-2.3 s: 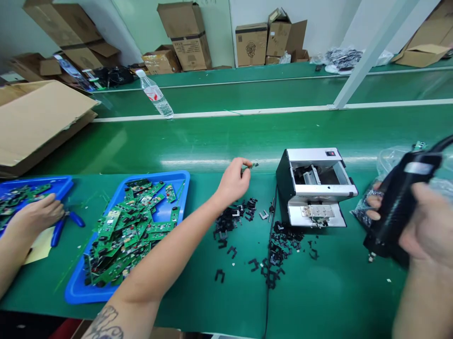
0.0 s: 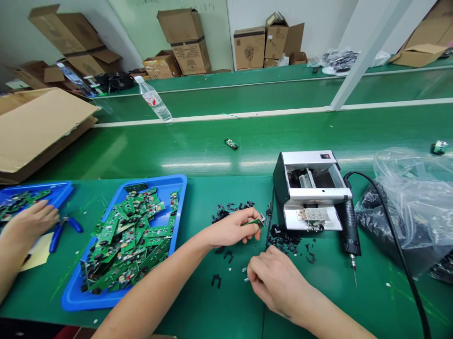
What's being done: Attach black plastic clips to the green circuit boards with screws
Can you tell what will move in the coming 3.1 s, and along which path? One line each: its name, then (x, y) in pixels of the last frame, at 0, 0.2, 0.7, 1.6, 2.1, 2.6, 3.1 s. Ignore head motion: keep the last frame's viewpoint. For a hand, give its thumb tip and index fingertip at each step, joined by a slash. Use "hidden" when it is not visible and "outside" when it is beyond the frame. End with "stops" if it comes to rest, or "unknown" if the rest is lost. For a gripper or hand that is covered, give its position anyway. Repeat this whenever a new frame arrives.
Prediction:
green circuit board: (256, 222) (258, 224) (258, 242) (262, 242) (263, 241) (267, 240) (288, 225)
black plastic clip: hidden (262, 279) (274, 249) (273, 249) (274, 246) (277, 243) hidden
left hand: (264, 228)/(260, 226) (263, 234)/(264, 231) (267, 249)/(266, 237) (270, 248)/(267, 243) (271, 238)/(265, 244) (273, 242)/(270, 247) (283, 234)/(287, 235)
right hand: (260, 273)/(256, 280) (270, 278)/(262, 283) (282, 255)/(272, 254) (284, 251)/(278, 255) (283, 250)/(280, 252) (288, 245)/(286, 249) (299, 231)/(300, 237)

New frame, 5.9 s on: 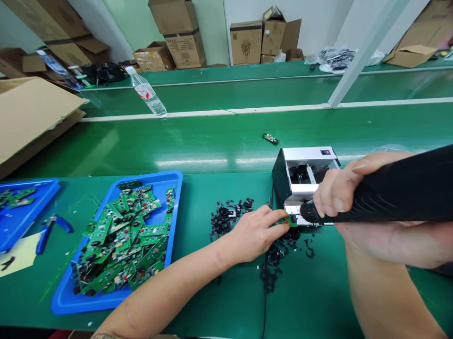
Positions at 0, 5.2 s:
black electric screwdriver: (386, 196) (346, 230)
green circuit board: (289, 220) (259, 200)
left hand: (273, 228)/(284, 227) (272, 201)/(259, 208)

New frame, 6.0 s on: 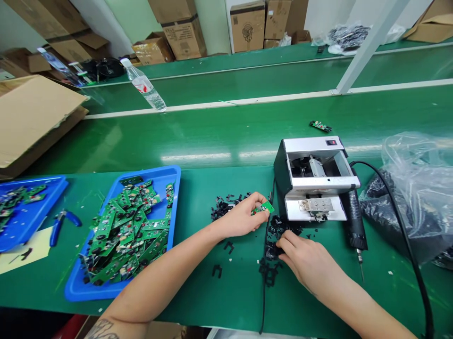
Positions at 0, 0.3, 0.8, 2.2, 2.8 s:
green circuit board: (264, 207) (273, 228) (276, 230) stops
left hand: (271, 213)/(266, 209) (282, 233)/(278, 228) (286, 240)/(280, 229) (282, 238)/(277, 235) (281, 235)/(277, 234)
right hand: (287, 252)/(284, 254) (289, 247)/(283, 251) (293, 239)/(289, 241) (294, 235)/(294, 239) (296, 235)/(296, 238)

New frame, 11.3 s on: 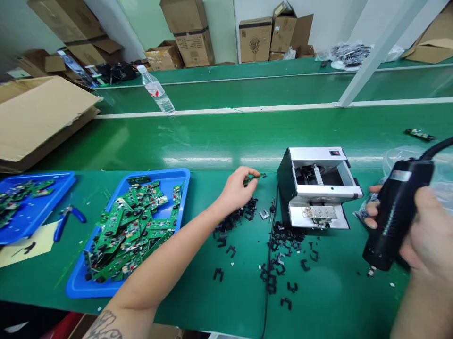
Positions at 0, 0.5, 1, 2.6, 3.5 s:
black electric screwdriver: (395, 215) (351, 231) (357, 227) stops
green circuit board: (253, 177) (237, 144) stops
green circuit board: hidden hidden hidden (249, 200) (274, 245)
left hand: (254, 180)/(258, 176) (224, 160)/(226, 146) (150, 193)/(143, 187) (252, 200)/(249, 201) (270, 236)/(278, 243)
right hand: (417, 181)/(381, 183) (345, 202)/(347, 200) (292, 258)/(284, 256) unknown

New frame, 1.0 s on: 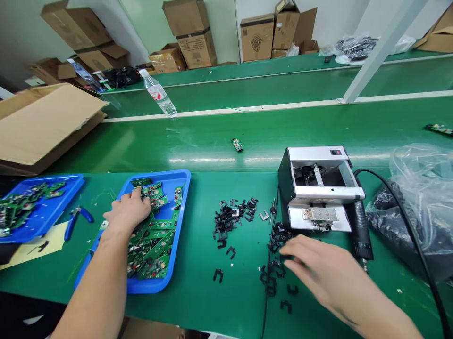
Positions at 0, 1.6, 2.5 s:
green circuit board: hidden (247, 201) (272, 247)
left hand: (153, 195)/(146, 188) (250, 201)/(248, 202) (269, 238)/(277, 245)

